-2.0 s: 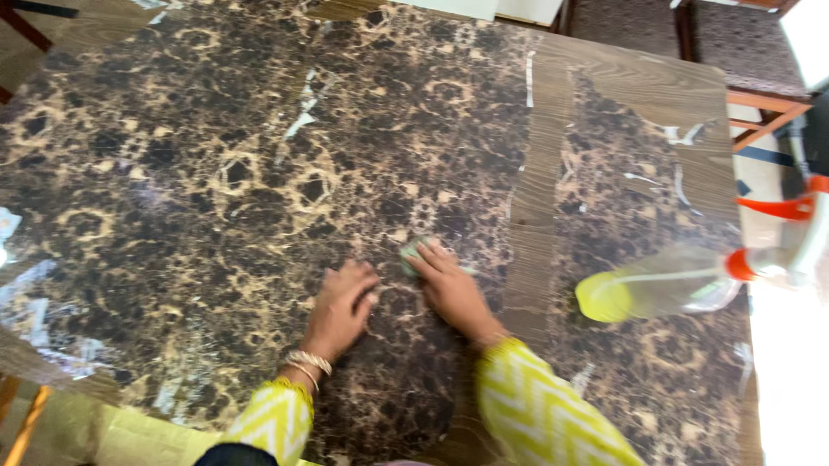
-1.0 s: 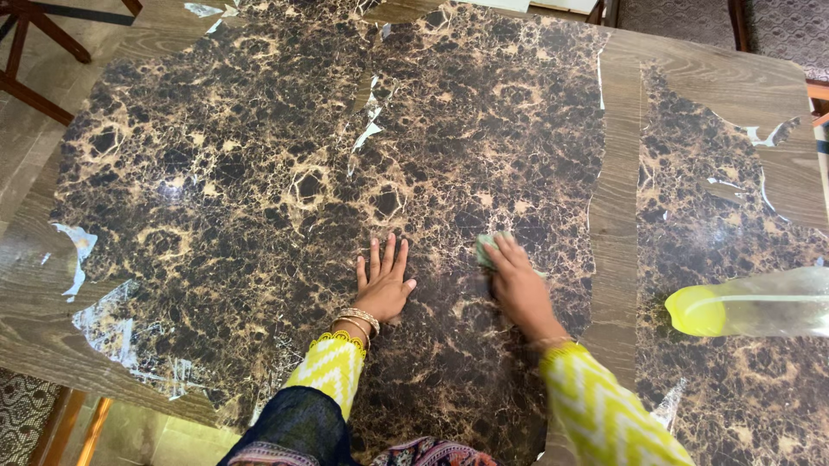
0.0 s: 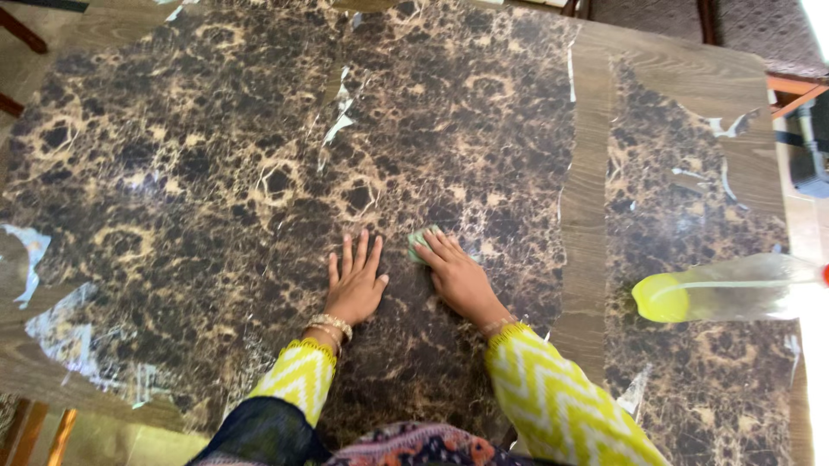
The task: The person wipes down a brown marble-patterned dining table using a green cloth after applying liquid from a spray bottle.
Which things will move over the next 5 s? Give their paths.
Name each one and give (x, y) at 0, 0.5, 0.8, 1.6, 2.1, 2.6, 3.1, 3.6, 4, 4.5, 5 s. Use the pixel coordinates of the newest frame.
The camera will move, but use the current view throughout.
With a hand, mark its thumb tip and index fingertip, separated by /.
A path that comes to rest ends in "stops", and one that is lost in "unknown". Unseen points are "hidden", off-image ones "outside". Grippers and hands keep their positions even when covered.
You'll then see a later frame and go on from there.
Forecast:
green cloth: (422, 246) (436, 180) (451, 219) (512, 186) (491, 198) (527, 184) (572, 195) (600, 216) (568, 213) (559, 245) (578, 258)
left hand: (385, 276)/(377, 238) (385, 275)/(378, 237) (408, 238)/(407, 203) (448, 229)/(430, 187) (444, 229)/(426, 187) (444, 232)/(427, 189) (446, 231)/(429, 189) (447, 231)/(429, 189) (446, 230)/(428, 187) (500, 292)/(492, 247) (497, 300)/(491, 253)
right hand: (438, 269)/(418, 244) (445, 198)/(425, 174) (468, 234)/(443, 219) (513, 198)/(504, 175) (498, 222)/(483, 193) (524, 199)/(516, 173) (573, 210)/(571, 179) (599, 233)/(598, 207) (569, 237)/(566, 206) (567, 262)/(557, 232) (580, 276)/(577, 246)

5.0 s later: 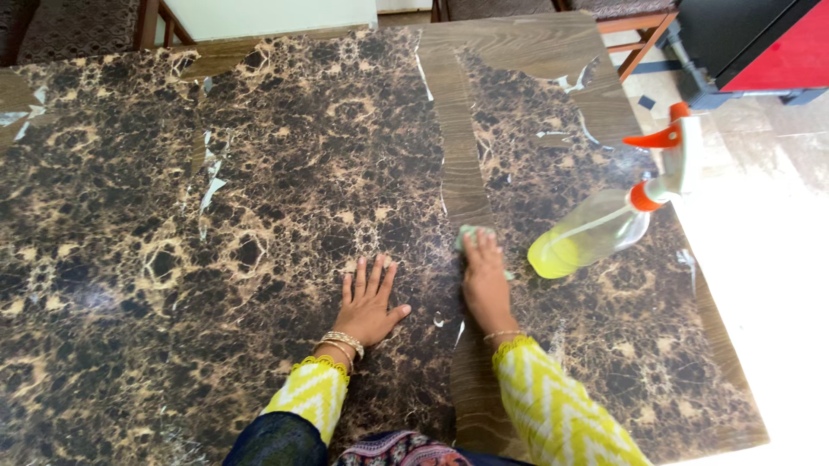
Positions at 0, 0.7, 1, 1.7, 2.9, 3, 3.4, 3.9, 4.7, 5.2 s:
green cloth: (471, 241) (421, 292) (453, 257) (424, 268) (361, 384) (373, 363) (317, 389) (325, 371) (362, 401) (379, 371)
left hand: (408, 306)/(392, 262) (404, 313)/(383, 264) (385, 337)/(340, 284) (389, 361)/(340, 286) (315, 441)/(276, 349) (316, 440)/(276, 349) (314, 440)/(275, 351) (310, 439)/(272, 351) (317, 428)/(281, 369) (345, 465)/(295, 416)
right hand: (478, 257)/(467, 230) (435, 303)/(409, 287) (467, 277)/(448, 252) (441, 284)/(415, 265) (388, 399)/(354, 385) (390, 377)/(361, 360) (342, 409)/(310, 387) (337, 391)/(314, 362) (375, 414)/(350, 395) (390, 390)/(364, 368)

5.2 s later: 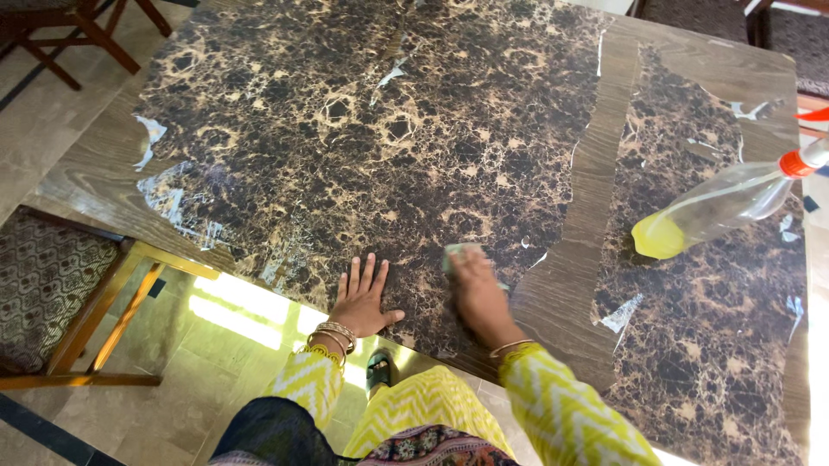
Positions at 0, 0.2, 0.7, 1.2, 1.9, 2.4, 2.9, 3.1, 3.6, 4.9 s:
green cloth: (461, 259) (432, 307) (450, 284) (456, 301) (414, 321) (361, 274) (293, 255) (352, 281) (281, 236) (317, 213)
left hand: (404, 312)/(384, 260) (405, 313)/(385, 261) (404, 314)/(384, 260) (442, 337)/(470, 318) (430, 344)/(443, 327) (358, 300)/(368, 276) (291, 280)/(305, 253) (350, 309)/(361, 288) (290, 261)/(302, 245) (318, 233)/(331, 211)
right hand: (462, 278)/(451, 250) (450, 324)/(424, 302) (455, 301)/(438, 282) (477, 316)/(473, 284) (447, 303)/(450, 277) (424, 284)/(434, 274) (411, 290)/(427, 268) (411, 290)/(427, 267) (410, 290)/(425, 268) (443, 266)/(451, 245)

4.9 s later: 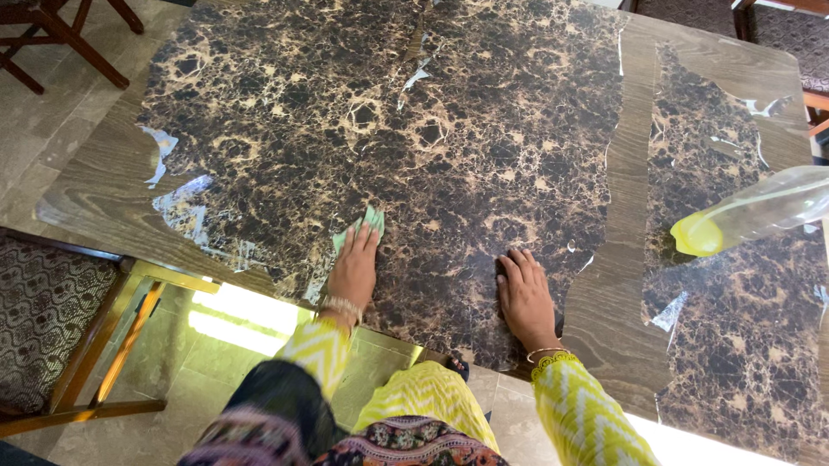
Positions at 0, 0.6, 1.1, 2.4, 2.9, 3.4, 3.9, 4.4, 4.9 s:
green cloth: (361, 229) (416, 211) (480, 228) (451, 209) (426, 229) (393, 239) (377, 204) (389, 171) (469, 170)
left hand: (365, 250)/(376, 226) (411, 233)/(426, 212) (460, 247)/(491, 232) (442, 229)/(460, 211) (427, 256)/(437, 234) (385, 264)/(404, 240) (383, 231)/(386, 202) (391, 198)/(398, 173) (461, 194)/(476, 174)
right hand: (501, 277)/(506, 255) (506, 276)/(505, 253) (506, 274)/(515, 247) (491, 256)/(500, 233) (445, 251)/(447, 227) (441, 251)/(444, 225) (442, 252)/(444, 226) (483, 215)/(489, 196) (503, 217)/(504, 192)

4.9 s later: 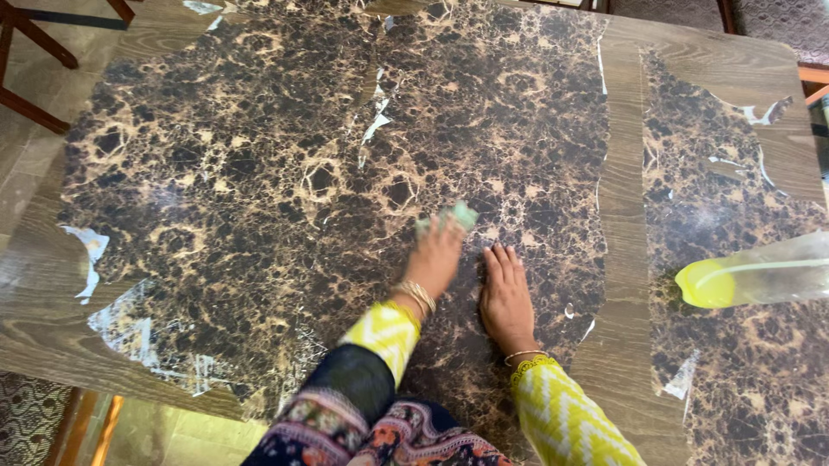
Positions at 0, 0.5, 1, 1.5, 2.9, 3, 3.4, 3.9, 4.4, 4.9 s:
green cloth: (448, 220) (480, 244) (463, 243) (478, 209) (529, 237) (523, 232) (521, 237) (568, 207) (549, 185) (534, 204)
left hand: (442, 248)/(456, 223) (474, 275)/(492, 253) (460, 271)/(469, 260) (475, 236)/(490, 207) (460, 260)/(467, 238) (456, 267)/(452, 231) stops
right hand: (491, 277)/(490, 248) (497, 272)/(507, 241) (528, 246)/(530, 226) (535, 243)/(541, 222) (530, 257)/(524, 235) (525, 248)/(524, 232) (524, 263)/(512, 248) (553, 222)/(541, 200) (538, 202)/(539, 176) (537, 220)/(525, 195)

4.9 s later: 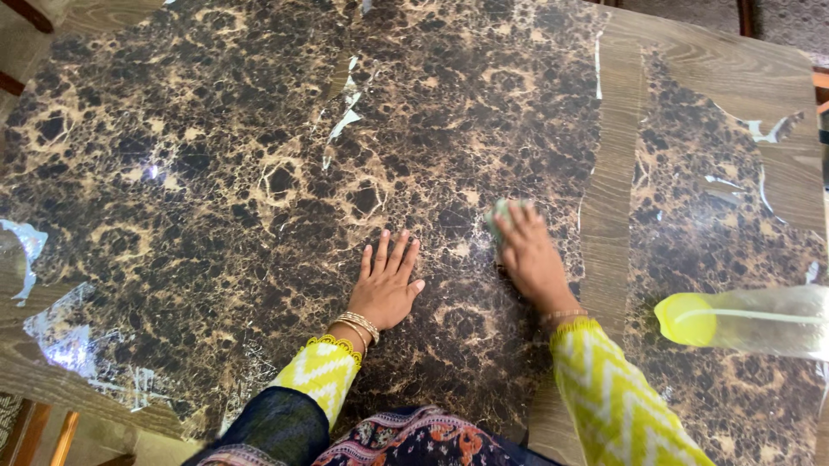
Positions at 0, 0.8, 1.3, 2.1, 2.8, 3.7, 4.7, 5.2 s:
green cloth: (505, 220) (473, 183) (476, 225) (577, 326) (588, 356) (339, 334) (368, 179) (283, 226)
clear spray bottle with orange and white trigger: (773, 322) (773, 322) (773, 322) (773, 322) (620, 255) (335, 303) (268, 293) (214, 276)
left hand: (420, 280)/(413, 241) (420, 281)/(413, 242) (420, 280)/(414, 241) (583, 318)/(576, 256) (669, 305)/(663, 221) (304, 319)/(274, 242) (265, 271)/(288, 226) (193, 247)/(223, 172)
right hand: (507, 239)/(497, 210) (473, 194)/(465, 181) (482, 244)/(466, 225) (579, 349)/(584, 327) (603, 370)/(602, 351) (342, 299)/(361, 262) (385, 173)/(385, 141) (291, 254)/(275, 233)

